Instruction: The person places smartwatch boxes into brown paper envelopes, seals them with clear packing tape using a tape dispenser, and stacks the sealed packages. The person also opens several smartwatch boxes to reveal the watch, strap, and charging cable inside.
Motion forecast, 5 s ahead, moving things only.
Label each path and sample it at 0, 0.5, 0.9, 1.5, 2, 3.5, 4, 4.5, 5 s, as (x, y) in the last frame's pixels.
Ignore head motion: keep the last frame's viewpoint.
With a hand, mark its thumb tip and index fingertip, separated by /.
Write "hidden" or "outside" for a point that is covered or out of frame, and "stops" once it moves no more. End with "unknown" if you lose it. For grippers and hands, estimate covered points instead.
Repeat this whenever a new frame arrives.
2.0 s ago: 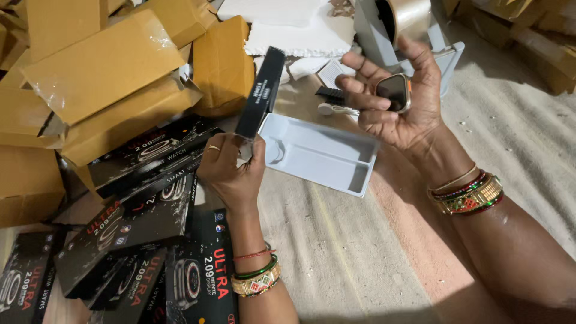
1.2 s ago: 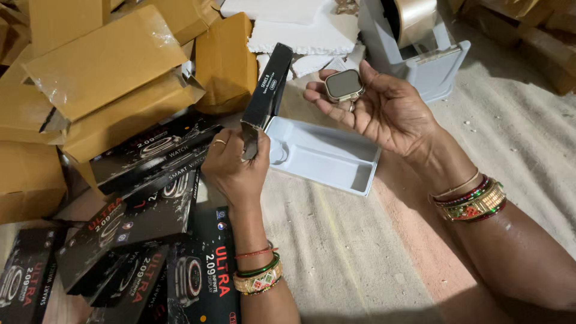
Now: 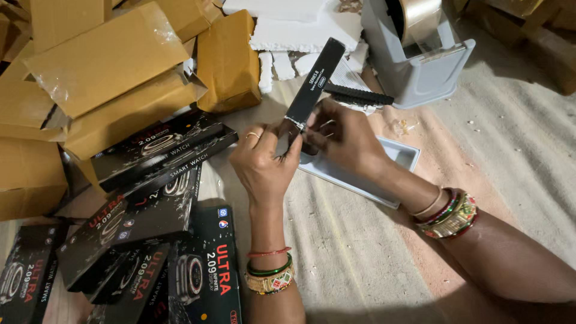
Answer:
black smartwatch box lid: (314, 83) (304, 83) (310, 84) (313, 86) (309, 88) (282, 88) stops
smartwatch body: (340, 110) (335, 121) (331, 133) (310, 146) (306, 155) (289, 152) stops
white charging cable: (342, 108) (342, 108) (342, 108) (342, 108) (342, 108) (325, 157) (342, 176) stops
black watch strap: (358, 95) (358, 95) (358, 95) (358, 95) (358, 95) (358, 95) (352, 94) (350, 77) (345, 102)
left hand: (298, 134)/(282, 133) (287, 128)/(277, 127) (292, 132)/(279, 127) (298, 134)/(285, 130) (291, 130)/(282, 128) (270, 127)/(262, 138) stops
right hand: (310, 135)/(315, 128) (327, 105)/(322, 106) (322, 142)/(319, 130) (307, 148)/(301, 141) (317, 149)/(309, 138) (343, 160)/(346, 156) (366, 110)/(367, 94) (365, 89)/(366, 85) (360, 109)/(358, 115)

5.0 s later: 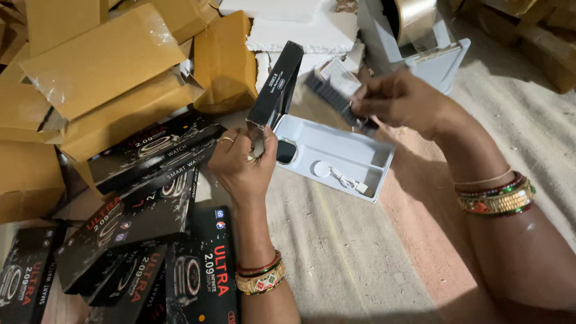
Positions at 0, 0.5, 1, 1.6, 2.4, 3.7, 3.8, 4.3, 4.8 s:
black smartwatch box lid: (276, 86) (276, 87) (275, 87) (272, 85) (343, 139) (307, 136) stops
black watch strap: (340, 102) (335, 145) (338, 144) (338, 144) hidden hidden hidden hidden hidden
white paper leaflet: (340, 77) (340, 77) (344, 84) (342, 90) hidden hidden hidden hidden hidden
left hand: (264, 126)/(257, 136) (263, 126)/(255, 136) (262, 125)/(255, 133) (262, 124)/(255, 131) (318, 160)/(325, 133) (283, 134)/(246, 109) (281, 132)/(248, 108) (371, 203)/(330, 117) (357, 179)/(323, 117)
right hand: (355, 109)/(353, 114) (344, 145)/(345, 139) (354, 100)/(363, 75) (355, 97)/(359, 93) (360, 134)/(366, 118) (362, 142)/(362, 96) (367, 145)/(363, 111) (360, 136)/(372, 130) (348, 160)/(359, 134)

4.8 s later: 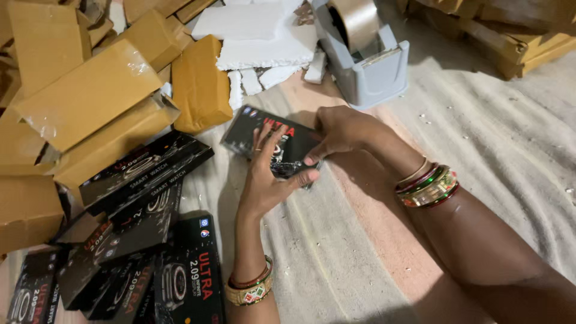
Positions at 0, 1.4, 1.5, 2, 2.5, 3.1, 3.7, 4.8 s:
black smartwatch box lid: (274, 144) (296, 24) (306, 17) (308, 25) (298, 32) (322, 74) (372, 97) (312, 113)
brown paper envelope: (119, 138) (119, 138) (119, 138) (170, 77) (271, 189) (274, 193) (267, 199) (257, 183)
left hand: (316, 177)/(284, 125) (244, 125)/(249, 122) (259, 133)/(254, 130) (170, 100)/(144, 79) (313, 162)/(279, 132) (345, 161)/(288, 123) (341, 174)/(297, 143) (317, 170)/(266, 99)
right hand: (311, 162)/(321, 137) (371, 19)/(360, 16) (386, 8)/(373, 6) (388, 14)/(377, 12) (383, 18)/(374, 15) (374, 32)/(370, 37) (395, 51)/(395, 54) (339, 66)/(334, 54)

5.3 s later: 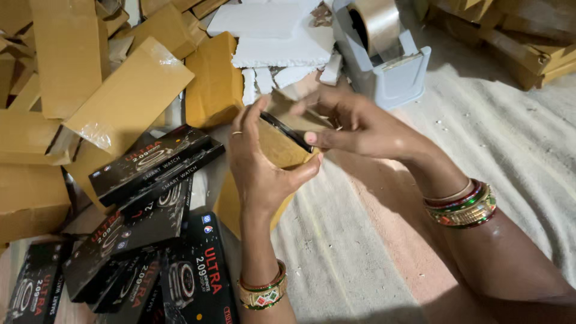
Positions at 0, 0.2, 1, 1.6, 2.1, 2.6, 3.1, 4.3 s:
black smartwatch box lid: (286, 131) (262, 109) (270, 125) hidden hidden hidden hidden hidden
brown paper envelope: (268, 167) (272, 146) (272, 158) (274, 171) (269, 174) (270, 130) (280, 131) (280, 135)
left hand: (316, 155)/(262, 99) (318, 126)/(230, 95) (317, 144)/(215, 103) (265, 134)/(252, 120) (275, 142)/(251, 124) (262, 126)/(243, 115) (285, 123)/(265, 115) (287, 123)/(268, 111)
right hand: (309, 142)/(294, 116) (320, 113)/(314, 69) (312, 118)/(309, 101) (309, 131)/(312, 127) (293, 157)/(289, 122) (395, 43)/(413, 39) (425, 38)/(415, 37) (398, 77)/(402, 80)

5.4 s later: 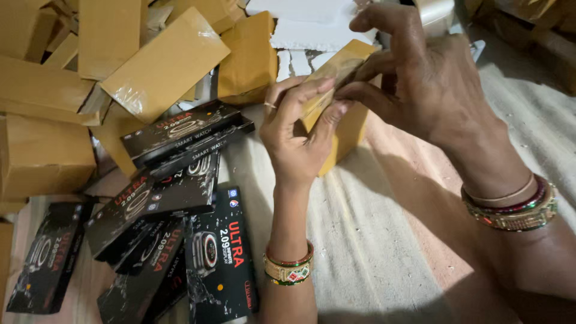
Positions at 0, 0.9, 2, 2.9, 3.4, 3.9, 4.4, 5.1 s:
brown paper envelope: (335, 106) (342, 127) (325, 127) (312, 97) (324, 123) (327, 125) (318, 122) (327, 123)
left hand: (346, 102)/(326, 83) (319, 101)/(322, 92) (285, 107)/(283, 111) (232, 121)/(237, 111) (304, 100)/(300, 102) (310, 102)/(304, 105) (279, 107)/(252, 108) (272, 106)/(272, 99)
right hand: (341, 94)/(373, 15) (347, 106)/(342, 80) (369, 101)/(373, 92) (390, 53)/(379, 48) (335, 120)/(354, 75) (335, 118)/(358, 75) (345, 98)/(366, 65) (376, 84)/(372, 71)

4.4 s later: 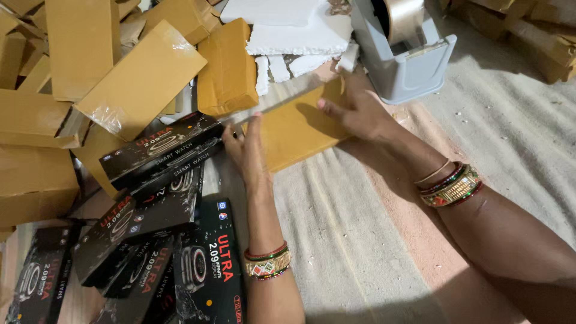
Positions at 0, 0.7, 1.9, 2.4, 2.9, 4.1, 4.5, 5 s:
black smartwatch box lid: (160, 148) (160, 148) (160, 148) (160, 148) (160, 148) (354, 120) (331, 112) (328, 116)
left hand: (257, 113)/(232, 116) (249, 113)/(251, 106) (266, 122)/(243, 98) (273, 119)/(251, 98) (239, 127)/(242, 133) (356, 151)/(359, 135) (312, 115)/(307, 89) (316, 126)/(303, 90)
right hand: (320, 101)/(341, 66) (350, 84)/(347, 72) unknown

